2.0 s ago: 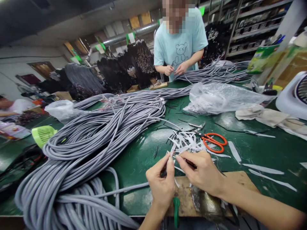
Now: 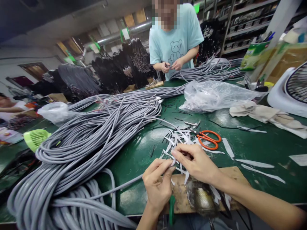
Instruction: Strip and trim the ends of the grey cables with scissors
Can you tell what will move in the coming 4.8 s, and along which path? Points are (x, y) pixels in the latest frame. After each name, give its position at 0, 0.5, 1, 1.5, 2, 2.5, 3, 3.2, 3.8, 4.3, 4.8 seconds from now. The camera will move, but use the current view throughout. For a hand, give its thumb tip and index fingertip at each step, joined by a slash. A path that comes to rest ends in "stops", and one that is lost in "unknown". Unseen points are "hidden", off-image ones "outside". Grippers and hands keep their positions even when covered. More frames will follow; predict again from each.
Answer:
grey cable: (133, 181) (137, 181) (132, 186) (133, 186) (136, 185) (133, 188) (133, 187) (130, 190) (132, 188) (136, 188) (135, 187)
left hand: (171, 166)/(176, 163) (174, 170)/(180, 169) (168, 164)/(171, 156) (168, 163)/(171, 155) (172, 164)/(173, 157) (169, 161)/(170, 153) (168, 160)/(170, 153) (165, 160)/(166, 153) (167, 161)/(171, 153) (169, 159)/(174, 154) (173, 160)/(177, 160)
right hand: (172, 152)/(177, 162) (170, 158)/(180, 168) (178, 152)/(176, 157) (178, 156)/(178, 160) (179, 154)/(181, 161) (176, 157)/(178, 160) (175, 161)/(179, 168) (179, 151)/(180, 153) (185, 151)/(177, 152) (184, 153)/(181, 157) (177, 149)/(176, 152)

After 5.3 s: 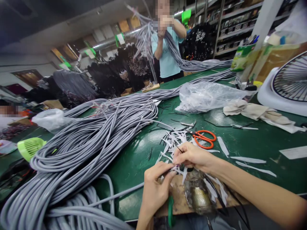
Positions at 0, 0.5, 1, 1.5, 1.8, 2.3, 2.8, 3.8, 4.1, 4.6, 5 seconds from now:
orange-handled scissors: (201, 137) (201, 137) (201, 137) (201, 137) (201, 137) (199, 143) (203, 131) (162, 156) (169, 151) (162, 156) (166, 159)
grey cable: (133, 188) (135, 187) (129, 194) (130, 194) (132, 195) (128, 200) (120, 201) (116, 202) (117, 200) (121, 199) (122, 197)
thin dark blade: (181, 150) (182, 152) (180, 165) (177, 175) hidden hidden hidden hidden hidden hidden hidden
left hand: (174, 171)/(178, 168) (173, 168)/(178, 164) (163, 166)/(166, 162) (163, 164)/(166, 163) (163, 162)/(164, 152) (159, 164)/(163, 151) (148, 159)/(155, 156) (147, 161)/(155, 168) (155, 162)/(156, 159) (150, 159)/(151, 157) (158, 159)/(162, 157)
right hand: (174, 161)/(178, 161) (175, 155)/(175, 160) (167, 167)/(164, 160) (167, 173)/(179, 180) (174, 166)/(179, 167) (200, 150)/(198, 151) (204, 152)/(206, 141) (167, 153)/(169, 154) (162, 151)/(170, 154) (159, 157)/(162, 156) (162, 161)/(167, 160)

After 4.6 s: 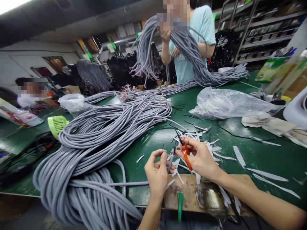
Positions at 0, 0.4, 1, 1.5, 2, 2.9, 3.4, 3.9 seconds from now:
orange-handled scissors: (185, 151) (190, 154) (193, 151) (192, 154) (192, 170) (193, 158) (198, 154) (197, 155)
grey cable: (139, 183) (142, 181) (143, 182) (144, 182) (146, 181) (142, 181) (146, 179) (146, 177)
left hand: (167, 153)/(167, 151) (177, 154)/(179, 154) (175, 156)/(175, 157) (176, 164)/(168, 156) (173, 166)/(181, 157) (172, 168)/(177, 180) (178, 163)/(178, 159) (178, 169)/(180, 158)
right hand: (177, 153)/(181, 152) (181, 157)/(186, 157) (181, 153)/(187, 152) (181, 154)/(187, 155) (188, 170)/(190, 174) (192, 158)/(193, 158) (184, 161)/(189, 160) (183, 161)/(188, 159)

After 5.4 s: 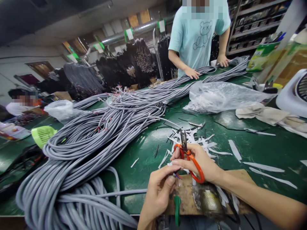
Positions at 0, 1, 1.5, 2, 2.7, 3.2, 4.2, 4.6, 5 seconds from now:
orange-handled scissors: (187, 157) (188, 169) (197, 143) (212, 138) stops
grey cable: (137, 191) (129, 193) (131, 198) hidden hidden hidden hidden hidden hidden
grey cable: hidden hidden hidden hidden (93, 153) (117, 182) (146, 187) (147, 193) (147, 191)
left hand: (173, 176)/(177, 170) (165, 171)/(157, 171) (169, 171)/(169, 171) unknown
right hand: (173, 165)/(176, 160) (194, 165)/(191, 168) (190, 139)/(196, 146) (202, 153)/(198, 156) (198, 153)/(189, 154) (182, 162)/(178, 147) (188, 144)/(189, 148) (193, 141)/(188, 145) (187, 144)/(192, 156)

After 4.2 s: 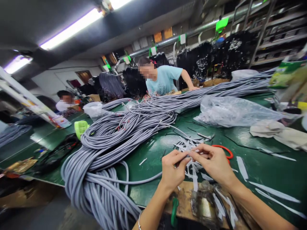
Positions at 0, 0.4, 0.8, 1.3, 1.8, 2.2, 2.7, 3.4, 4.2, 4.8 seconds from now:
grey cable: (150, 180) (150, 184) (150, 183) (148, 187) (151, 180) (152, 178) (151, 181) (151, 182) (152, 177) (150, 180)
thin dark blade: hidden (200, 155) (198, 158) (200, 160) (201, 161) (201, 165) (200, 161) (203, 160) hidden hidden
left hand: (189, 157)/(192, 155) (181, 155)/(181, 149) (183, 158)/(185, 154) (180, 150)/(181, 147) (184, 156)/(185, 152) (187, 157)/(190, 154) (182, 155)/(186, 156) (181, 151)/(185, 159) (185, 159)/(188, 154) (182, 152)/(186, 158)
right hand: (189, 151)/(190, 155) (194, 149)/(190, 153) (189, 152)/(193, 164) (189, 165)/(188, 169) (194, 154)/(193, 158) (192, 160)/(191, 168) (191, 154)/(191, 161) (193, 155)/(192, 159) (196, 155)/(197, 157) (203, 165)/(205, 176)

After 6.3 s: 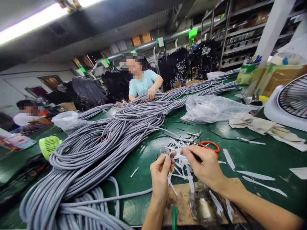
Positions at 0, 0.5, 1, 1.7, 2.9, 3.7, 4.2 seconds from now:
grey cable: (141, 193) (145, 192) (145, 194) (139, 196) (137, 200) (147, 199) (145, 198)
thin dark blade: (195, 156) (192, 164) (199, 152) (187, 153) (199, 151) (191, 153) hidden
left hand: (169, 156)/(175, 156) (178, 161)/(179, 156) (181, 157)/(183, 159) (176, 160)/(182, 172) (169, 158)/(175, 164) (182, 169)/(189, 165) (176, 167)/(182, 162)
right hand: (183, 151)/(181, 154) (184, 159)/(184, 166) (189, 153)/(185, 151) (177, 155)/(180, 163) (186, 150)/(184, 154) (184, 159)/(197, 170) (179, 167)/(196, 174)

